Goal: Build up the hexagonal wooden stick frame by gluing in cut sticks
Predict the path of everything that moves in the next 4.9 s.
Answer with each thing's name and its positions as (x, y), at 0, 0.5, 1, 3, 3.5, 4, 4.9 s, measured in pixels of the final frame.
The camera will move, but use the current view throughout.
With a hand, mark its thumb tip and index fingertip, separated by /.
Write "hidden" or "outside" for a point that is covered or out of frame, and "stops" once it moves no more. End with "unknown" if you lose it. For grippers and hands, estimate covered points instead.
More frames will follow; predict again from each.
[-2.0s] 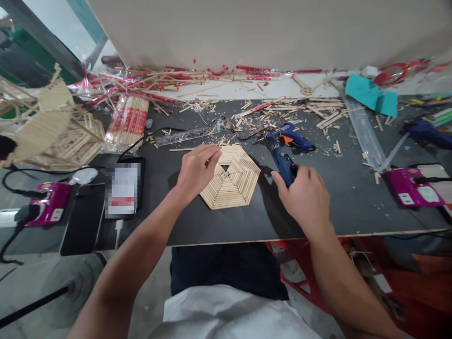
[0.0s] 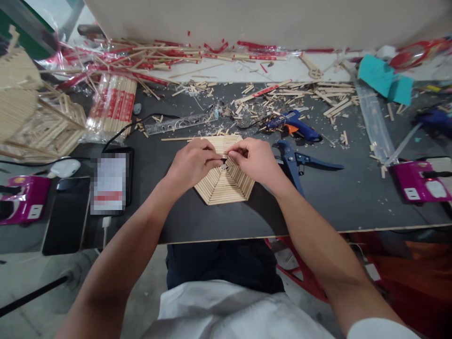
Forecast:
blue glue gun with orange trigger: (295, 125) (295, 125) (295, 125) (295, 125) (295, 125) (295, 122) (256, 128)
short cut wooden stick: (225, 156) (223, 157) (223, 156) (216, 148) (217, 146) (211, 139) (210, 138)
left hand: (221, 160)/(220, 160) (222, 162)/(218, 163) (225, 166)/(218, 165) (214, 149)/(216, 154) (213, 152)/(216, 149) (209, 144)/(210, 143) (206, 140)/(209, 140)
right hand: (231, 154)/(226, 156) (228, 155)/(224, 156) (226, 155)/(223, 156) (236, 212)/(219, 183) (279, 208)/(256, 195) (295, 133)/(296, 124) (259, 144)/(257, 130)

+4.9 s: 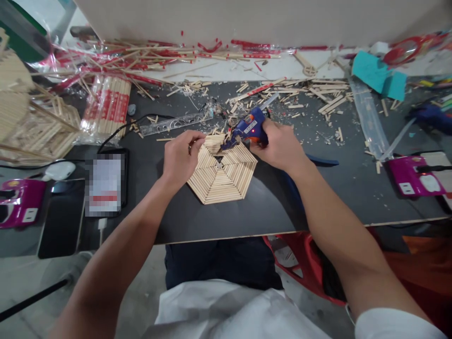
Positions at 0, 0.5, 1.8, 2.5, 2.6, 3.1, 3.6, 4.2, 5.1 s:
blue glue gun with orange trigger: (251, 127) (248, 129) (257, 126) (262, 125) (269, 120) (277, 119) (273, 124) (278, 125) (278, 125)
short cut wooden stick: (205, 137) (206, 139) (212, 145) (212, 148) (213, 149) (219, 156) (220, 156) (215, 157) hidden
left hand: (200, 140)/(204, 139) (201, 141)/(205, 140) (206, 147)/(211, 148) (207, 148)/(212, 150) (208, 150)/(212, 151) (214, 156)/(218, 158) (213, 155)/(218, 158) (211, 160)/(212, 155) (205, 159)/(206, 159)
right hand: (254, 143)/(252, 129) (253, 144)/(249, 132) (261, 139)/(256, 132) (262, 139)/(260, 131) (264, 136)/(268, 126) (270, 131)/(280, 117) (265, 131)/(270, 119) (219, 173)/(218, 162) (224, 149)/(219, 156)

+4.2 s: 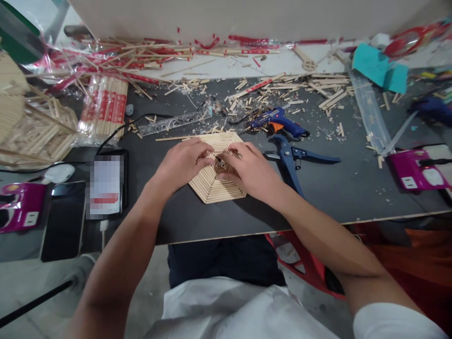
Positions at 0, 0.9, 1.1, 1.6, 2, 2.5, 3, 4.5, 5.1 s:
left hand: (211, 159)/(212, 154) (205, 158)/(207, 158) (203, 157)/(202, 162) (208, 158)/(208, 157) (209, 159)/(210, 156) (211, 159)/(209, 154) (210, 160)/(210, 154) (209, 159)/(210, 154) (161, 132)/(168, 129)
right hand: (220, 172)/(218, 161) (225, 147)/(220, 155) (223, 147)/(217, 153) (221, 150)/(217, 152) (218, 151)/(216, 155) (225, 149)/(224, 151) (218, 154)/(221, 153) (221, 152)/(219, 154) (243, 123)/(237, 131)

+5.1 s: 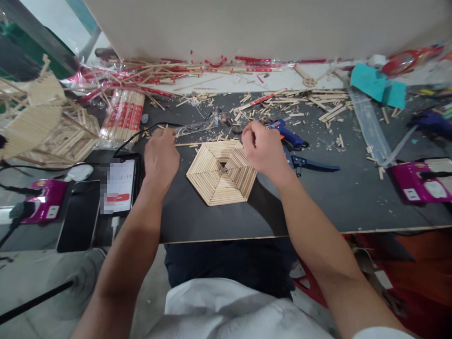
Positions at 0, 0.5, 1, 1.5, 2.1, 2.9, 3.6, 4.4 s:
left hand: (172, 139)/(179, 137) (192, 146)/(195, 149) (191, 145)/(194, 152) (195, 151)/(199, 152) (207, 153)/(211, 154) (193, 148)/(196, 148) (197, 148)/(198, 148) (188, 146)/(193, 146)
right hand: (246, 133)/(241, 140) (229, 138)/(232, 143) (230, 141)/(230, 143) (230, 148)/(225, 147) (223, 149)/(224, 153) (229, 162)/(224, 164) (228, 163)/(222, 166) (230, 163)/(228, 163)

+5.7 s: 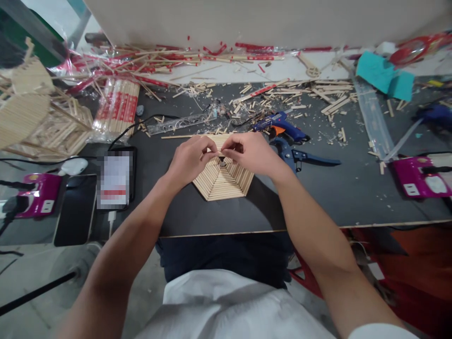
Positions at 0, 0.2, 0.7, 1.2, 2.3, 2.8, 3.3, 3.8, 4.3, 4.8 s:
blue-handled cutter: (294, 157) (294, 157) (294, 157) (294, 157) (294, 157) (294, 170) (244, 168) (240, 168) stops
short cut wooden stick: (220, 153) (221, 156) (221, 154) (221, 154) (214, 146) (216, 145) (223, 148) stops
left hand: (215, 153)/(213, 154) (215, 155)/(215, 157) (211, 153)/(215, 155) (213, 153)/(215, 156) (210, 146)/(212, 148) (212, 145)/(213, 148) (220, 149)/(221, 152) (220, 153)/(221, 159) stops
right hand: (223, 153)/(223, 157) (226, 157)/(224, 157) (229, 159)/(226, 161) (228, 159)/(225, 159) (290, 135)/(296, 133) (300, 185)/(306, 169) (243, 186)/(246, 186) (241, 187)/(244, 186) (245, 185)/(247, 190) (247, 187)/(247, 189)

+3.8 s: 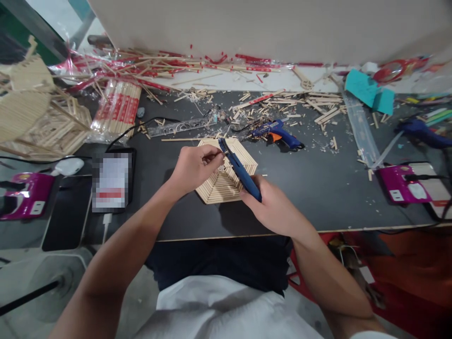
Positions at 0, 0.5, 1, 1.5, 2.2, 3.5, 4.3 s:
blue-handled cutter: (240, 171) (240, 171) (240, 170) (239, 168) (237, 163) (312, 178) (312, 178)
left hand: (221, 157)/(221, 163) (223, 156)/(223, 162) (222, 154)/(222, 162) (224, 154)/(224, 163) (224, 154)/(225, 161) (219, 160)/(220, 161) (211, 157)/(213, 160)
right hand: (241, 190)/(243, 190) (244, 189)/(246, 194) (246, 190)/(246, 193) (239, 183)/(246, 193) (243, 179)/(247, 191) (275, 176)/(268, 174) (224, 158)/(223, 162)

